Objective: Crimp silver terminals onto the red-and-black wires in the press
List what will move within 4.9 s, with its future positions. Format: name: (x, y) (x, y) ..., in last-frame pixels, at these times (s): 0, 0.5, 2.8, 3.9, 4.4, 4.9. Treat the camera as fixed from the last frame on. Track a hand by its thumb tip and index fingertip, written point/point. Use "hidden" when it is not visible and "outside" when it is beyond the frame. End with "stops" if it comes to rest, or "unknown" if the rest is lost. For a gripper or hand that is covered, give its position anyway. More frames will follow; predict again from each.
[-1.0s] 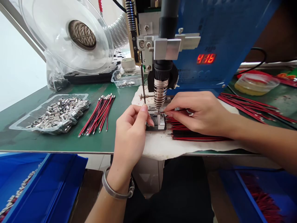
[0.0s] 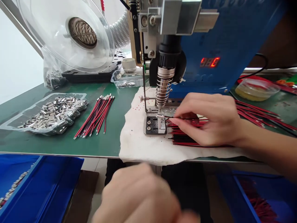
red-and-black wire with silver terminal: (186, 118) (172, 141) hidden hidden hidden hidden
red-and-black wire: hidden hidden (187, 119) (182, 114) stops
silver terminal: hidden hidden (110, 112) (154, 113) (158, 116) (159, 115)
left hand: (167, 162)/(164, 186) (182, 151)/(193, 156) (106, 111)/(106, 107) (158, 108)/(154, 111) (158, 108)/(155, 115) (158, 109)/(158, 116)
right hand: (175, 119)/(178, 126) (193, 145)/(188, 151) (182, 122)/(181, 127) (163, 117)/(168, 120) (168, 119)/(165, 127) (167, 116)/(164, 119)

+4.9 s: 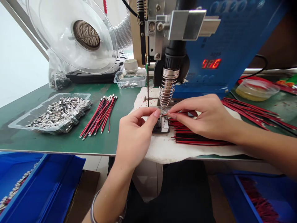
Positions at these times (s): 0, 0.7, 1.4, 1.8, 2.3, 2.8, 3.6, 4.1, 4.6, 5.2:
left hand: (161, 108)/(161, 115) (162, 110)/(159, 115) (161, 113)/(160, 114) (161, 112)/(161, 113) (160, 112)/(160, 113) (160, 111)/(158, 113) (159, 111)/(159, 113) (160, 110)/(158, 115) (161, 111)/(158, 117) (149, 103)/(147, 123)

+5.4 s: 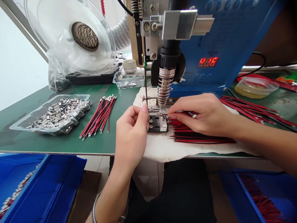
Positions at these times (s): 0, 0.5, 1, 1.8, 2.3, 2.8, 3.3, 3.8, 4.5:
red-and-black wire: (184, 113) (184, 112) (184, 111) (183, 112) (184, 112) (184, 109) (184, 109) (185, 109) (190, 125)
silver terminal: (159, 115) (159, 115) (159, 114) (158, 115) (158, 115) (158, 110) (158, 110) (158, 111) (166, 119)
left hand: (147, 105)/(145, 124) (148, 106)/(146, 125) (149, 107)/(145, 127) (149, 107)/(146, 127) (147, 106)/(147, 126) (147, 107)/(147, 126) (148, 107)/(147, 126) (147, 108)/(148, 126) (186, 139)/(194, 144)
right hand: (171, 115)/(168, 121) (172, 114)/(168, 121) (171, 114)/(170, 120) (172, 114)/(168, 120) (172, 114)/(168, 120) (173, 111)/(168, 118) (173, 110)/(169, 116) (173, 110)/(169, 117) (181, 123)/(188, 131)

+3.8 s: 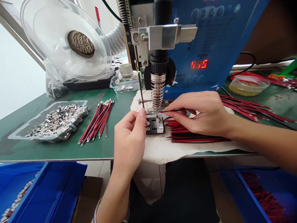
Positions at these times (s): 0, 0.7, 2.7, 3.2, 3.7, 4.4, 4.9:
red-and-black wire: (180, 110) (185, 126) (106, 118) hidden hidden hidden hidden
red-and-black wire: hidden hidden (183, 121) (183, 119) (179, 112) stops
silver terminal: (155, 113) (162, 121) (122, 108) hidden hidden hidden hidden
silver terminal: hidden hidden hidden hidden hidden (65, 123) (102, 118)
left hand: (143, 111)/(145, 128) (181, 139)/(190, 144) (87, 135)/(82, 137) (84, 132)/(74, 142) (60, 121)/(48, 122) (71, 110)/(61, 126) unknown
right hand: (168, 112)/(164, 119) (175, 124)/(182, 132) (176, 123)/(180, 127) (175, 122)/(176, 126) (166, 114)/(167, 117) (163, 116)/(164, 119) (163, 116)/(164, 118)

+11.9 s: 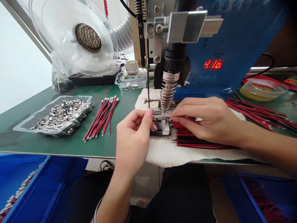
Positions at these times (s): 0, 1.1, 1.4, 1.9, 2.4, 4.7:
red-and-black wire: (187, 118) (186, 118) (186, 118) (187, 119) (194, 147) hidden
silver terminal: (161, 116) (161, 118) (161, 117) (161, 119) (166, 150) hidden
left hand: (151, 110)/(153, 124) (151, 110)/(153, 125) (151, 109)/(152, 125) (144, 108)/(151, 127) (195, 149)/(200, 175) (55, 116)/(54, 120)
right hand: (175, 117)/(172, 123) (176, 118)/(172, 123) (175, 118)/(172, 122) (176, 119)/(175, 125) (189, 144)/(182, 151) unknown

